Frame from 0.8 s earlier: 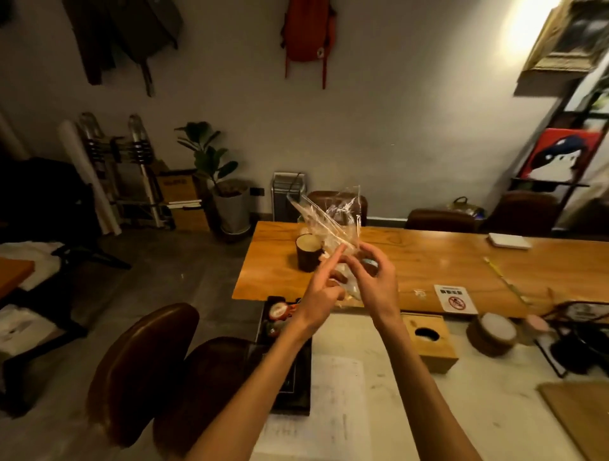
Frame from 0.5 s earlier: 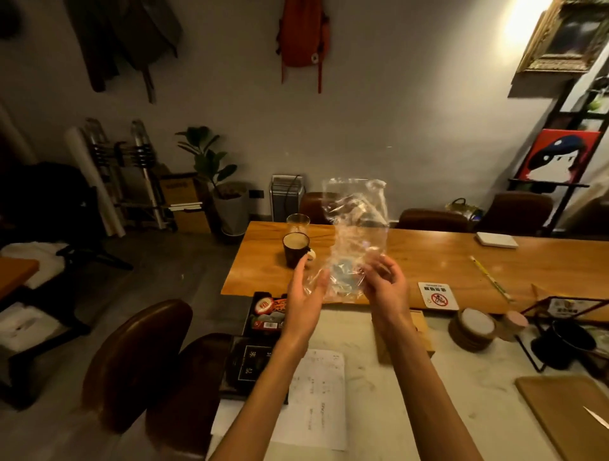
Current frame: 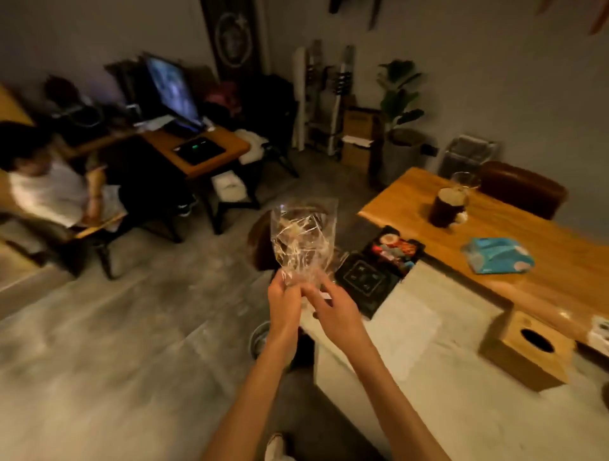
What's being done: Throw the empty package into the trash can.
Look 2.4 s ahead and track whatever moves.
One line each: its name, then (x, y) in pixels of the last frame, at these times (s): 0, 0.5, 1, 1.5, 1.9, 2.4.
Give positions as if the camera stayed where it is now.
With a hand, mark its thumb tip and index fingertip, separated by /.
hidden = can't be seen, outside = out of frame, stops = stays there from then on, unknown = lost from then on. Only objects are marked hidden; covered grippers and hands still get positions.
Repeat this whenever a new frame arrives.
clear plastic package: (304, 241) (253, 286) (270, 337) (272, 346) (276, 348) (268, 340)
left hand: (305, 291)/(308, 267) (238, 306)/(234, 303) (247, 349)/(248, 350) (256, 355)/(257, 354) (257, 356)/(258, 356) (250, 360)/(250, 356)
right hand: (307, 284)/(305, 270) (248, 300)/(259, 297) (266, 343)/(274, 338) (262, 361)/(267, 362) (268, 368)/(268, 361) (273, 355)/(271, 351)

